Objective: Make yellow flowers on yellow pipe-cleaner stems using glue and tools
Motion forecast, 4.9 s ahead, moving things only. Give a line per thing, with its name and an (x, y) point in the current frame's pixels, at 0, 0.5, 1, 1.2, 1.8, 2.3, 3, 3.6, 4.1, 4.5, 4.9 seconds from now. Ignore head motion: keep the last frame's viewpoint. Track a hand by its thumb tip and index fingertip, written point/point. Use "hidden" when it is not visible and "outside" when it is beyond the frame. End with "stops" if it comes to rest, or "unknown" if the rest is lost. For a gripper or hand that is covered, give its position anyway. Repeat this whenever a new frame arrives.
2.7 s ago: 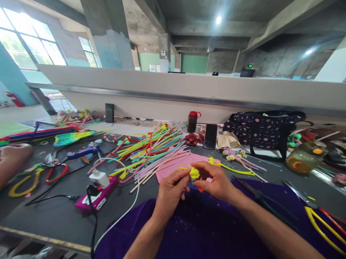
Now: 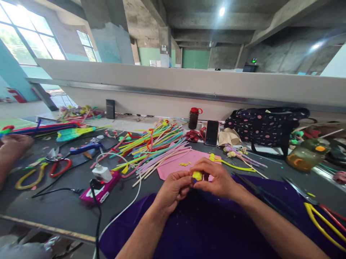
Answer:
yellow pipe-cleaner flower with stem: (197, 176) (197, 178) (176, 180) (182, 182) (200, 187) (197, 197) (193, 199) (201, 201) (201, 202) stops
left hand: (194, 179)/(195, 180) (194, 180)/(196, 181) (181, 167)/(180, 169) (184, 168)/(185, 164) (188, 175)/(191, 169) (187, 178)/(188, 175) (184, 178)/(187, 178) (184, 185)/(180, 164) (186, 189)/(185, 173) (185, 184)/(188, 184) (184, 183)/(185, 183)
right hand: (196, 188)/(190, 171) (195, 188)/(188, 173) (195, 180)/(191, 172) (192, 184)/(189, 183) (193, 173)/(194, 179) (187, 182)/(191, 189) (185, 186)/(190, 193) (189, 188)/(193, 192) (191, 190)/(192, 194) (188, 191)/(190, 196) (186, 190)/(188, 195)

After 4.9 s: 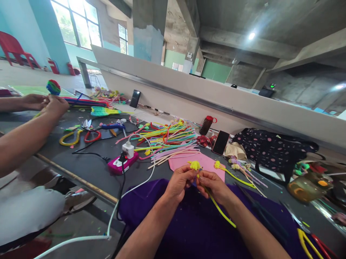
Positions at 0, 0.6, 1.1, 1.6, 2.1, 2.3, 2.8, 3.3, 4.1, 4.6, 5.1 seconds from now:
yellow pipe-cleaner flower with stem: (208, 192) (210, 192) (204, 186) (203, 178) (206, 186) (205, 184) (204, 182) (205, 181) (202, 195) stops
left hand: (198, 172)/(198, 173) (199, 172)/(199, 172) (193, 168)/(199, 163) (195, 169)/(198, 164) (199, 172)/(199, 172) (199, 172)/(200, 171) (195, 169)/(194, 158) (196, 169)/(195, 159) (208, 187)/(206, 188) (209, 190)/(208, 192) (207, 184)/(206, 186)
right hand: (199, 178)/(199, 184) (200, 174)/(199, 181) (201, 179)/(201, 186) (201, 175)/(200, 181) (201, 174)/(200, 182) (202, 174)/(201, 182) (202, 176)/(202, 182) (202, 174)/(203, 181) (212, 198)/(204, 168) (209, 197)/(205, 184) (208, 185)/(205, 180)

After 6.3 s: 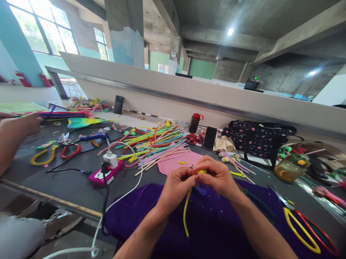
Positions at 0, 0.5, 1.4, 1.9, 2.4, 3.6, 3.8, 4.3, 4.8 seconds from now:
yellow pipe-cleaner flower with stem: (188, 197) (188, 198) (188, 203) (182, 198) (190, 200) (188, 202) (188, 202) (187, 199) (179, 200)
left hand: (201, 178)/(199, 182) (200, 177)/(198, 181) (199, 182)/(197, 187) (190, 177)/(192, 180) (193, 179)/(192, 183) (191, 184)/(193, 185) (191, 183)/(193, 184) (192, 176)/(190, 181) (184, 173)/(186, 174)
right hand: (199, 177)/(194, 173) (210, 192)/(201, 162) (197, 185)/(193, 179) (197, 179)/(191, 166) (193, 182)/(188, 167) (191, 179)/(188, 173) (191, 178)/(188, 173) (197, 176)/(192, 160) (194, 171)/(190, 170)

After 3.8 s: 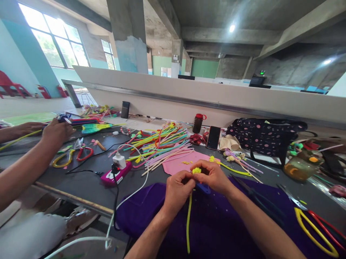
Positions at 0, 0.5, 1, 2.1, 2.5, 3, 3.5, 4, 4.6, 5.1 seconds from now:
yellow pipe-cleaner flower with stem: (191, 199) (189, 196) (182, 197) (169, 177) (170, 177) (169, 175) (169, 176) (169, 178) (175, 179) (173, 181)
left hand: (193, 182)/(196, 182) (193, 174)/(192, 179) (186, 172)/(188, 173) (177, 156)/(178, 158) (175, 157)/(176, 160) (173, 155)/(175, 158) (174, 156)/(176, 159) (175, 157)/(177, 160) (177, 160)/(176, 163) (179, 162)/(177, 165)
right hand: (193, 176)/(191, 172) (198, 174)/(194, 159) (196, 170)/(193, 168) (187, 161)/(187, 161) (184, 153)/(184, 158) (187, 156)/(188, 160) (184, 162)/(183, 163) (184, 161)/(183, 160) (187, 161)/(187, 163) (184, 159)/(185, 158)

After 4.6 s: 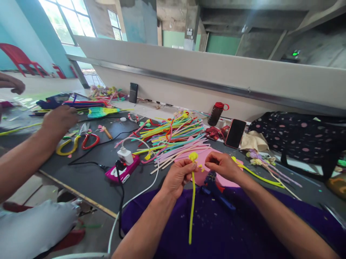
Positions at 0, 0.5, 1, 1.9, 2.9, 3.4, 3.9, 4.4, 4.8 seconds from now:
yellow pipe-cleaner flower with stem: (194, 189) (192, 194) (190, 187) (206, 196) (207, 206) (204, 208) (204, 200) (203, 204) (205, 203)
left hand: (197, 164)/(194, 167) (200, 168)/(197, 170) (194, 162)/(192, 165) (205, 171)/(204, 175) (208, 181)/(207, 179) (209, 181)/(208, 180) (206, 173)/(204, 176) (208, 176)/(204, 179) (207, 175)/(206, 178)
right hand: (207, 164)/(207, 166) (206, 163)/(206, 162) (200, 158)/(200, 158) (209, 170)/(209, 172) (212, 180)/(212, 181) (211, 178)/(210, 181) (215, 168)/(214, 170) (227, 171)/(225, 174) (222, 194)/(225, 189)

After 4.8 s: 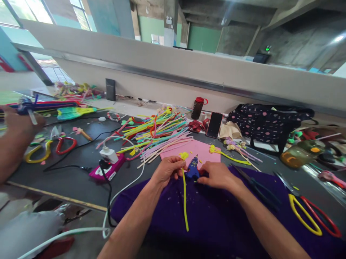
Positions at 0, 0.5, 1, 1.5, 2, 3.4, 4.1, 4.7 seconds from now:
blue hot glue gun: (194, 171) (206, 166) (204, 172) (196, 179) (195, 177) (192, 179) (193, 177) (196, 175)
left hand: (186, 162)/(185, 166) (181, 159)/(181, 163) (180, 159)/(180, 161) (183, 161)/(184, 162) (183, 162)/(184, 164) stops
right hand: (200, 177)/(203, 173) (212, 175)/(204, 170) (214, 178)/(203, 171) (205, 189)/(198, 185) (201, 186)/(199, 187) (200, 187)/(200, 193) (201, 187)/(201, 192) (202, 183)/(201, 189)

